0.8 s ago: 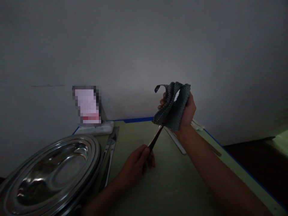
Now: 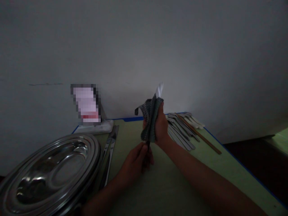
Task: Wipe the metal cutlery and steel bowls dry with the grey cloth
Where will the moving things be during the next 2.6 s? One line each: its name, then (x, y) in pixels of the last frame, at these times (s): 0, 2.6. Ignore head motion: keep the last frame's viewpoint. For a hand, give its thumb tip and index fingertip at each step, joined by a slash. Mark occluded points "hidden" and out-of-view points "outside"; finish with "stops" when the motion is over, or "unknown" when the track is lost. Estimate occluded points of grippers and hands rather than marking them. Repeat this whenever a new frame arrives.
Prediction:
grey cloth: (151, 118) (164, 113)
steel table knife: (153, 122) (158, 133)
left hand: (148, 145)/(151, 156) (152, 152)/(149, 167)
right hand: (163, 103)/(146, 111) (171, 97)/(162, 109)

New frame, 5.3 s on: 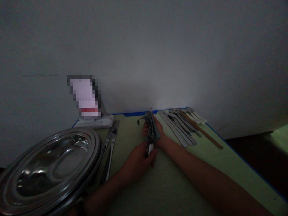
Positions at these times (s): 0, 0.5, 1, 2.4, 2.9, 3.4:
steel table knife: (151, 136) (151, 137) (152, 140) (152, 141) stops
left hand: (157, 151)/(156, 153) (156, 151)/(156, 152) (155, 157)/(153, 160) (153, 158)/(154, 157) (151, 157)/(151, 146) (146, 160)/(148, 145)

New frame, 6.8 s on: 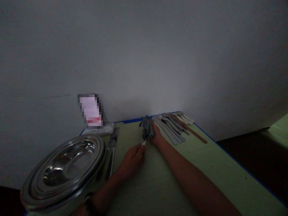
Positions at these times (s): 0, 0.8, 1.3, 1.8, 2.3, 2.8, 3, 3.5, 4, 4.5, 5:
grey cloth: (147, 128) (140, 130) (136, 131) (138, 131) (139, 130) (140, 129) (147, 125) (148, 124) (168, 113) (147, 128) (142, 133)
steel table knife: (144, 140) (141, 138) (140, 134) (142, 136) (141, 136) (143, 137) (149, 143) (146, 141) (154, 140) (138, 128) (138, 132)
left hand: (144, 145)/(144, 155) (145, 142)/(144, 153) (144, 141)/(146, 154) (146, 143)/(147, 157) (147, 142)/(149, 152) (146, 146)/(146, 155) (151, 162)/(149, 172) (148, 148)/(150, 158) (152, 153)/(150, 167) (141, 144)/(144, 154) (145, 144)/(146, 152)

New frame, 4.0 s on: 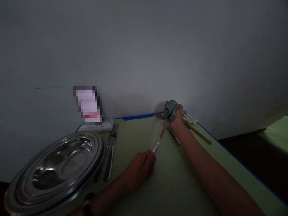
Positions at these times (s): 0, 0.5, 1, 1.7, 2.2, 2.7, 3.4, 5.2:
grey cloth: (171, 110) (149, 126) (145, 131) (145, 131) (145, 131) (145, 131) (138, 134) (155, 119)
steel table knife: (159, 140) (143, 127) (143, 131) (168, 117) (168, 127) (166, 130) stops
steel table knife: (112, 152) (112, 152) (112, 152) (112, 152) (112, 152) (112, 152) hidden (144, 136)
left hand: (156, 154)/(153, 169) (144, 144)/(147, 155) (148, 143)/(149, 152) (153, 155)/(155, 142) (153, 155)/(155, 143) (153, 156)/(155, 143) (131, 153)/(129, 146) (141, 145)/(143, 141)
right hand: (176, 106)/(173, 105) (148, 113)/(145, 119) (139, 122)/(139, 125) (164, 116)/(164, 115) (165, 119)/(161, 110) (163, 129)/(164, 128) (141, 139)/(141, 131) (155, 129)/(155, 121)

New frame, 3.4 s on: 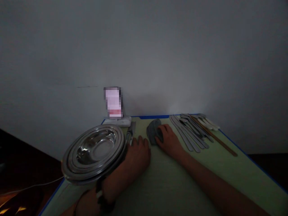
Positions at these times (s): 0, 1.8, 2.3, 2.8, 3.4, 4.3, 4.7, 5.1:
grey cloth: (155, 131) (172, 119) (163, 122) (160, 125) (163, 125) (158, 127) stops
left hand: (148, 148)/(146, 141) (158, 142)/(159, 139) (157, 140)/(155, 133) unknown
right hand: (157, 137)/(157, 129) (171, 129)/(171, 121) (172, 123)/(169, 119) (165, 126)/(162, 122) (168, 120)/(164, 120) (156, 136)/(156, 126) (159, 130)/(157, 125) (159, 130)/(156, 128)

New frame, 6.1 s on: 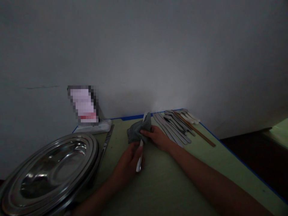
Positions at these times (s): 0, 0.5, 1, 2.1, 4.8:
grey cloth: (140, 129) (144, 127) hidden (153, 120) hidden
steel table knife: (142, 141) (145, 143) (150, 148) (147, 145) (151, 152)
left hand: (143, 148)/(144, 147) (145, 153)/(148, 153) (150, 160)/(151, 157) (147, 155)/(149, 153) (148, 164)/(152, 154)
right hand: (141, 132)/(139, 130) (147, 122)/(145, 124) unknown

